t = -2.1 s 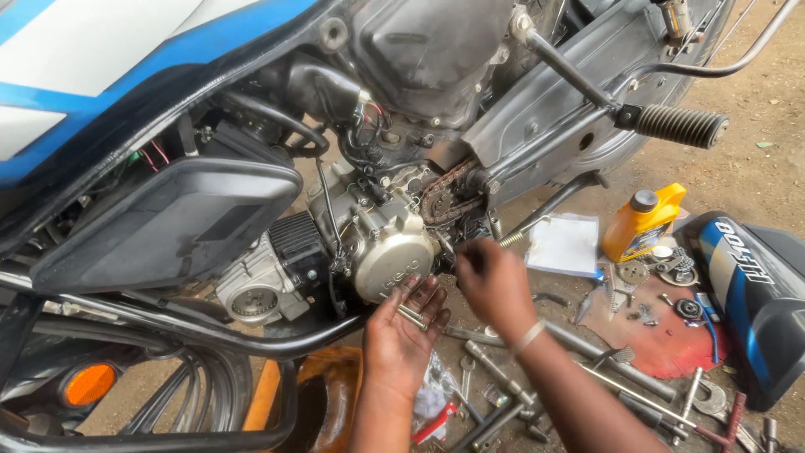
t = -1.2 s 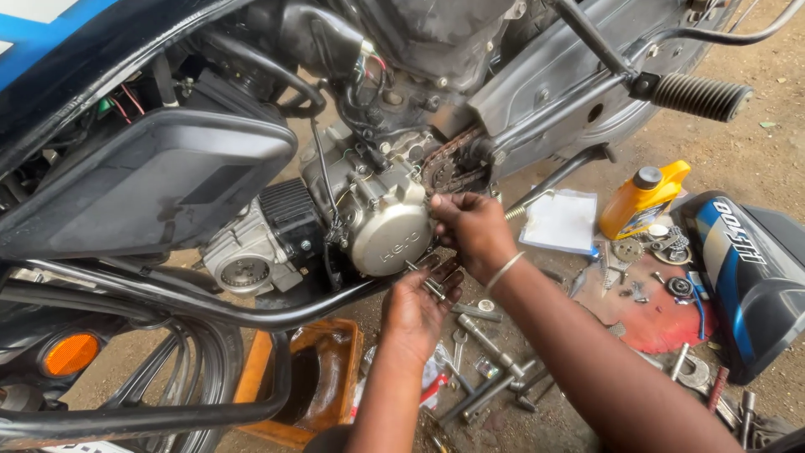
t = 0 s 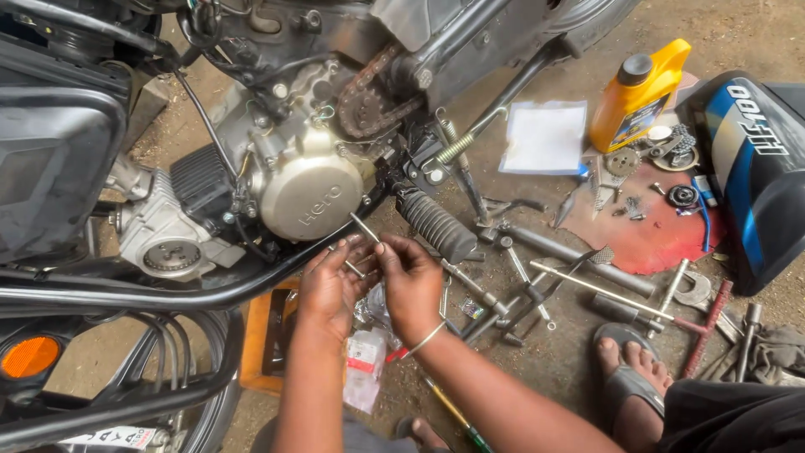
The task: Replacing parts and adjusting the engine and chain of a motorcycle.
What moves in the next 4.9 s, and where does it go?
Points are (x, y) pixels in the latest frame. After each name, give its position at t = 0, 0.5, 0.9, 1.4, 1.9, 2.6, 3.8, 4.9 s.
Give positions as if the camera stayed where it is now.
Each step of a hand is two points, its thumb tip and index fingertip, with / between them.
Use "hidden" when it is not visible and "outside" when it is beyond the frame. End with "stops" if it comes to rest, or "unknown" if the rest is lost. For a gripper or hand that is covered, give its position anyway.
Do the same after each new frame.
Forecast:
T-handle socket wrench with red grip: (621, 299) (621, 299) (621, 299) (621, 299) (621, 299) (621, 299) (621, 299) (423, 319)
long silver bolt: (366, 229) (377, 201) hidden hidden hidden hidden hidden hidden
long silver bolt: (348, 264) (345, 272) (346, 262) (349, 253) (359, 204) (361, 212) (359, 225) hidden
left hand: (342, 241)/(358, 237) (343, 262)/(345, 241) (342, 250)/(343, 234) (339, 247)/(342, 239) (363, 208)/(366, 200) (361, 215)/(372, 204) (357, 225)/(361, 226) (384, 217)/(400, 206)
right hand: (380, 249)/(381, 241) (390, 217)/(391, 211) (373, 198)/(374, 211) (368, 264)/(368, 250) (372, 224)/(370, 212) (371, 235)/(371, 225) (466, 338)/(470, 319) (536, 451)/(497, 400)

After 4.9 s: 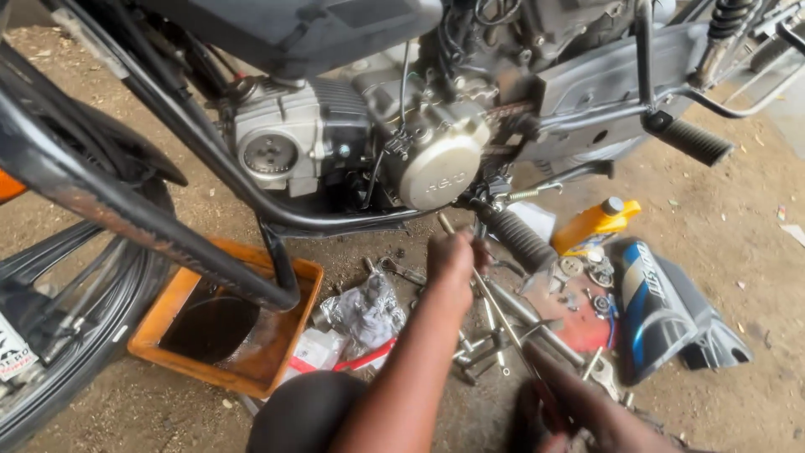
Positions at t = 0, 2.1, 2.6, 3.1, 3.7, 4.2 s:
T-handle socket wrench with red grip: (503, 320) (505, 332) (504, 325) (506, 326) (512, 330) (515, 337)
left hand: (466, 234)/(476, 232) (477, 275)/(481, 280) (478, 273)/(483, 274) (475, 268)/(481, 268) (477, 264)/(435, 239) (478, 256)/(434, 230)
right hand: outside/(536, 406) outside/(559, 441) (557, 448)/(579, 407) outside (571, 445)/(577, 399) (511, 428)/(552, 416)

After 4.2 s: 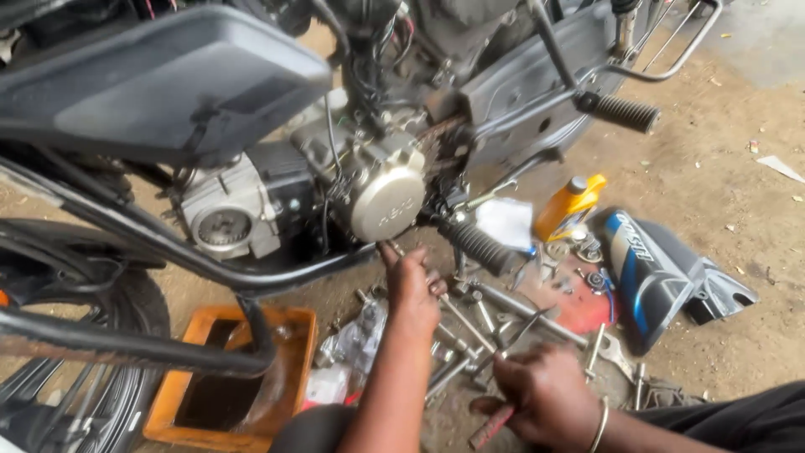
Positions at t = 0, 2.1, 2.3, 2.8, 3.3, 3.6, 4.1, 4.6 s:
T-handle socket wrench with red grip: (463, 322) (454, 314) (446, 311) (438, 296) (421, 280) (425, 293) (428, 297) (422, 287)
left hand: (425, 250)/(384, 232) (407, 241)/(416, 234) (396, 236)/(404, 229) (394, 233)/(399, 222) (344, 203)/(320, 185) (332, 191)/(327, 192) (330, 188)/(324, 191) (367, 184)/(321, 165)
right hand: (479, 408)/(515, 388) (545, 451)/(567, 411) (533, 451)/(562, 393) (550, 439)/(569, 363) (447, 389)/(459, 317) (469, 376)/(455, 315) (499, 317)/(464, 322) (505, 331)/(527, 279)

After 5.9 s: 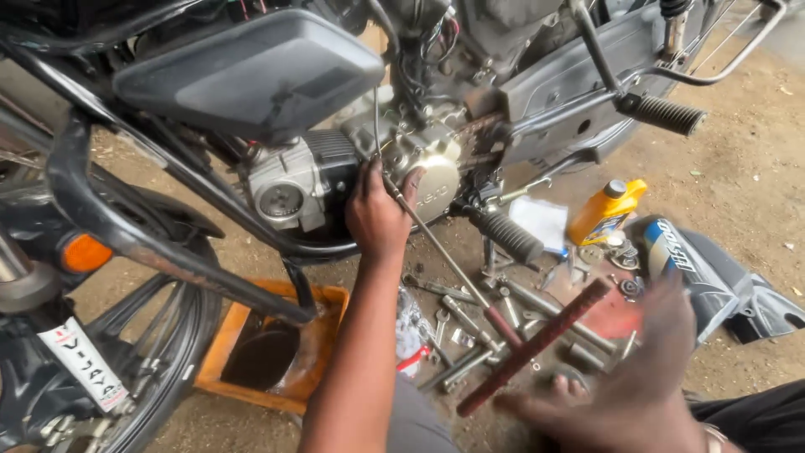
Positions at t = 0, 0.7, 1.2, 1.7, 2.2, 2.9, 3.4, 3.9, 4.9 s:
T-handle socket wrench with red grip: (458, 271) (464, 259) (457, 265) (454, 269) (491, 272) (486, 244) (507, 244) (500, 249) (497, 239)
left hand: (417, 164)/(378, 157) (414, 170)/(376, 156) (421, 162)/(386, 155) (412, 154)/(386, 151) (472, 183)/(445, 175) (526, 219)/(501, 230) (544, 232)/(522, 238) (537, 221)/(518, 230) (534, 222)/(515, 234)
right hand: (512, 347)/(514, 283) (524, 351)/(503, 315) (469, 357)/(516, 353) (473, 365)/(507, 374) (528, 374)/(528, 341) (551, 339)/(526, 264) (654, 357)/(656, 321) unknown

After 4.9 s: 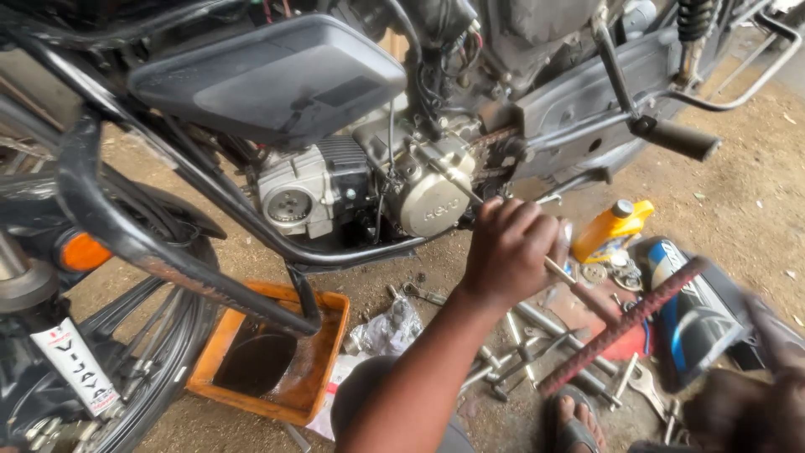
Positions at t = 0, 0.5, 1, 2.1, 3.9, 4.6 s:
T-handle socket wrench with red grip: (531, 249) (524, 252) (518, 256) (520, 253) (555, 238) (554, 239)
left hand: (569, 234)/(549, 245) (556, 220)/(537, 239) (510, 195)/(493, 217) (521, 182)/(505, 206) (607, 240)/(584, 243) (593, 231)/(576, 231)
right hand: (623, 379)/(623, 324) (561, 343)/(562, 266) (564, 374)/(560, 304) (570, 346)/(578, 312) (778, 450)/(771, 409) (642, 410)/(628, 360)

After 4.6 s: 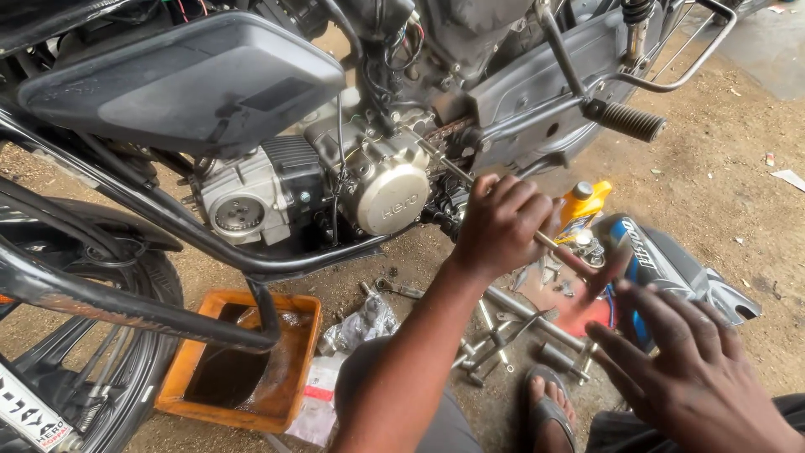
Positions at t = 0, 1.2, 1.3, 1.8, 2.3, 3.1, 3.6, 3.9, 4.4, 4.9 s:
T-handle socket wrench with red grip: (518, 220) (518, 225) (523, 226) (524, 221) (515, 214) (529, 254) (521, 247) (517, 245) (528, 248) (521, 246)
left hand: (555, 209)/(539, 211) (524, 181)/(497, 192) (523, 179)/(496, 191) (542, 176)/(524, 193) (556, 177)/(528, 194) (544, 212)/(526, 213) (552, 235)/(538, 240) (550, 232)/(536, 241) (555, 236)/(545, 237) (551, 230)/(537, 235)
right hand: (611, 380)/(595, 334) (569, 305)/(554, 251) (585, 289)/(559, 245) (599, 281)/(560, 228) (574, 293)/(561, 265) (581, 318)/(579, 293) (582, 338)/(604, 319) (607, 380)/(607, 340) (596, 382)/(596, 343) (607, 345)/(620, 308)

